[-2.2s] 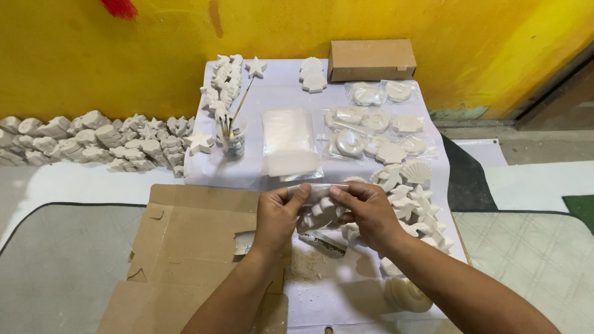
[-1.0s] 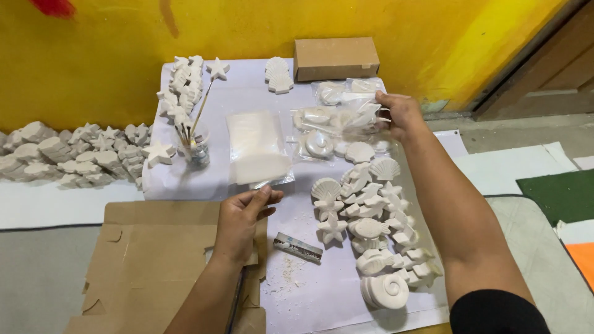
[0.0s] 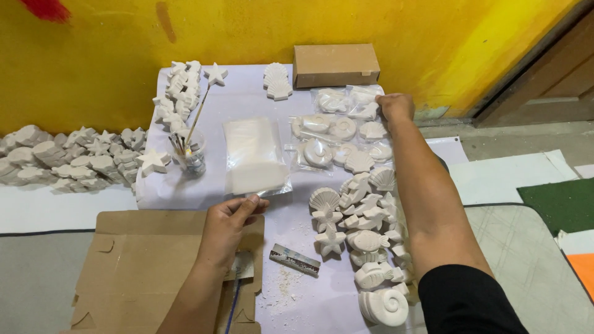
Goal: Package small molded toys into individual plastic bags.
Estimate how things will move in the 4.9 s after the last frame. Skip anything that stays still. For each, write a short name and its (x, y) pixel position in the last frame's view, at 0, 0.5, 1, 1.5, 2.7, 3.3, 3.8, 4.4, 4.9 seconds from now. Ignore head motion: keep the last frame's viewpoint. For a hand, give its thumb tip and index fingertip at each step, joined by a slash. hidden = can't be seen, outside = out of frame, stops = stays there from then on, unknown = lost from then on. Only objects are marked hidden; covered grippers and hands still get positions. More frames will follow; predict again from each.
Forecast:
clear plastic bag: hidden hidden (262, 164) (265, 170) (279, 219) (280, 222) (290, 222) (300, 235) (300, 233)
white scallop shell toy: (324, 199) (324, 199) (324, 199) (324, 199) (324, 199) (329, 225) (331, 189) (309, 233) (302, 236)
left hand: (258, 196)/(264, 200) (258, 195)/(257, 194) (257, 206)/(246, 187) (271, 201)/(258, 183) (278, 210)/(267, 197) (280, 212)/(272, 198) (289, 218)/(285, 201) (292, 216)/(289, 200) (282, 203)/(288, 197)
right hand: (375, 97)/(379, 98) (326, 123)/(329, 113) (280, 190)/(275, 181) (278, 195)/(290, 188) (335, 199)/(333, 190) (329, 216)/(327, 197) (333, 169)/(335, 150) (314, 198)/(310, 178) (305, 199)/(303, 178)

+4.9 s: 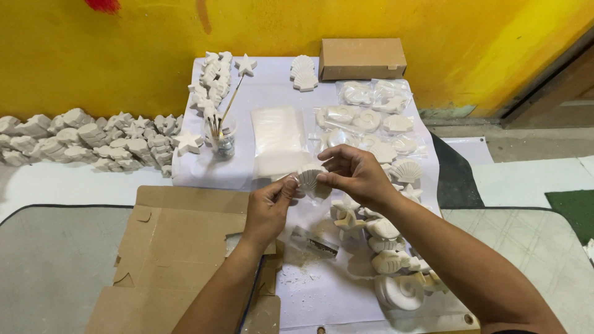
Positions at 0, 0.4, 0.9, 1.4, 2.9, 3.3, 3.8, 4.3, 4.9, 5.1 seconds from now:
clear plastic bag: (311, 212) (311, 212) (310, 212) (307, 211) (300, 214) (316, 168) (330, 159) (327, 158) (322, 156) (321, 156)
white scallop shell toy: (312, 181) (309, 182) (301, 188) (299, 187) (282, 222) (308, 199) (307, 185) stops
left hand: (296, 181)/(301, 177) (307, 187)/(302, 170) (304, 185)/(300, 179) (300, 181)/(297, 175) (268, 181)/(280, 177) (310, 200)/(310, 189) (318, 209)/(301, 174) (315, 210)/(314, 200) (322, 210)/(315, 188) (312, 196)/(310, 186)
right hand: (317, 179)/(317, 160) (314, 178)/(318, 164) (316, 173)/(308, 167) (316, 185)/(322, 184) (288, 220)/(291, 223) (328, 155)/(319, 165) (310, 183)/(316, 181) (314, 184)/(317, 185) (312, 180)/(321, 190) (310, 179)/(324, 186)

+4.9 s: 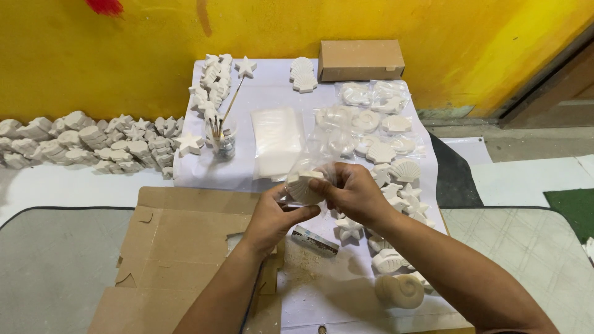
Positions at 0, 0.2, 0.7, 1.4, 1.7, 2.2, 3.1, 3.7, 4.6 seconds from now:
clear plastic bag: (320, 158) (319, 158) (308, 151) (298, 147) (294, 144) (306, 152) (323, 161) (317, 161) (302, 184)
white scallop shell toy: (305, 187) (306, 188) (303, 185) (301, 184) (297, 183) (305, 193) (306, 188) (304, 189) (304, 206)
left hand: (321, 211)/(314, 189) (310, 197)/(308, 187) (307, 189)/(305, 181) (301, 187)/(299, 178) (297, 183)/(293, 175) (295, 182)/(298, 172) (288, 177)/(290, 171) (282, 174)/(286, 177) (289, 179)/(293, 186)
right hand: (310, 181)/(319, 191) (308, 180)/(322, 187) (321, 172)/(328, 156) (316, 198)/(315, 175) (323, 174)/(322, 179) (308, 192)/(308, 182) (305, 185)/(312, 173) (309, 180)/(312, 168) (306, 185)/(308, 185)

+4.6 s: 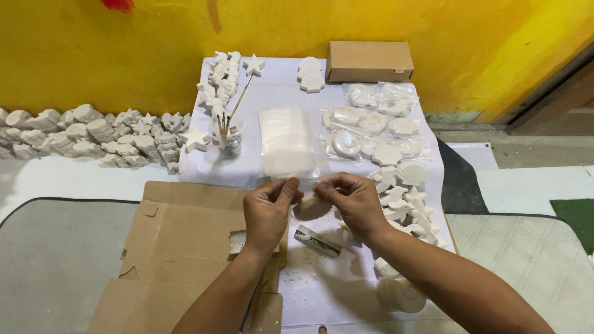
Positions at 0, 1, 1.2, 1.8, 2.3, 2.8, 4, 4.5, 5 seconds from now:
white scallop shell toy: (311, 206) (297, 211) (301, 215) (303, 218) (306, 217) (312, 206) (313, 210) (315, 213) (313, 208)
left hand: (297, 178)/(300, 186) (298, 178)/(303, 188) (296, 180)/(301, 190) (300, 182)/(305, 192) (297, 181)/(306, 189) (300, 182)/(304, 179) (307, 183)/(308, 181) (299, 181)/(300, 180) (288, 184)/(295, 174)
right hand: (313, 186)/(315, 185) (316, 180)/(330, 152) (330, 163)/(335, 149) (325, 167)/(331, 145) (338, 158)/(334, 161) (329, 171)/(332, 169) (327, 176)/(323, 178) (335, 186)/(354, 153) (325, 195)/(327, 176)

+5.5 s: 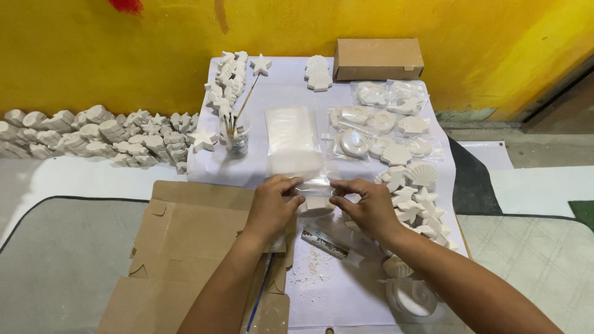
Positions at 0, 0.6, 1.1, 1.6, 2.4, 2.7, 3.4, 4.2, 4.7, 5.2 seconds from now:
clear plastic bag: (316, 193) (319, 196) (319, 196) (320, 201) (317, 208) (323, 209) (320, 218) (319, 205) (319, 192) (325, 174)
white scallop shell toy: (316, 207) (319, 207) (319, 207) (320, 209) (317, 213) (323, 214) (320, 220) (317, 211) (318, 197) (325, 178)
left hand: (303, 200)/(303, 179) (307, 200)/(309, 186) (304, 198)/(305, 192) (310, 201)/(304, 195) (299, 201)/(293, 186) (313, 205)/(307, 194) (315, 223)/(314, 210) (310, 192)/(307, 206) (301, 182)/(302, 188) (292, 174)/(290, 179)
right hand: (332, 200)/(331, 183) (332, 207)/(333, 186) (336, 200)/(334, 188) (337, 199)/(336, 194) (332, 202)/(330, 196) (332, 202)/(329, 202) (322, 232)/(322, 204) (320, 213)/(330, 213) (327, 196)/(337, 202) (338, 176)/(343, 183)

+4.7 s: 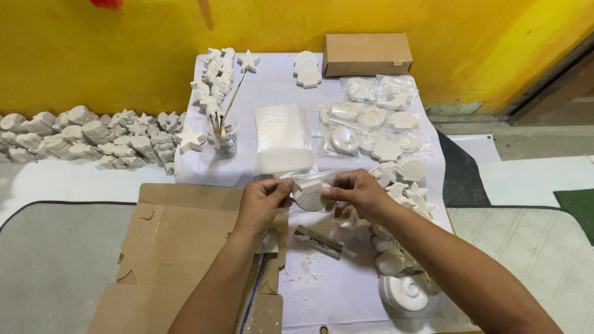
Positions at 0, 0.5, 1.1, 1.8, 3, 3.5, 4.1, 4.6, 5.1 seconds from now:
clear plastic bag: (311, 189) (317, 171) (374, 112) stops
white scallop shell toy: (310, 195) (317, 175) (374, 113) stops
clear plastic bag: hidden hidden hidden hidden (284, 153) (304, 180) (306, 186) (312, 186) (302, 187)
white seahorse toy: (383, 170) (383, 170) (383, 170) (383, 170) (383, 170) (379, 172) (375, 174) (376, 175) (360, 159)
left hand: (293, 180)/(295, 185) (283, 172)/(281, 177) (282, 181)/(279, 176) (280, 179)/(273, 175) (295, 183)/(273, 156) (302, 187)/(294, 186) (304, 184)/(296, 182) (307, 189)/(301, 185) (310, 188)/(303, 187)
right hand: (319, 194)/(330, 199) (330, 173)/(336, 179) (382, 107)/(387, 115) (376, 105)/(396, 93) (302, 176)/(307, 174) (321, 180)/(322, 174) (382, 178)/(376, 163) (382, 185)/(383, 167) (367, 168)/(364, 144)

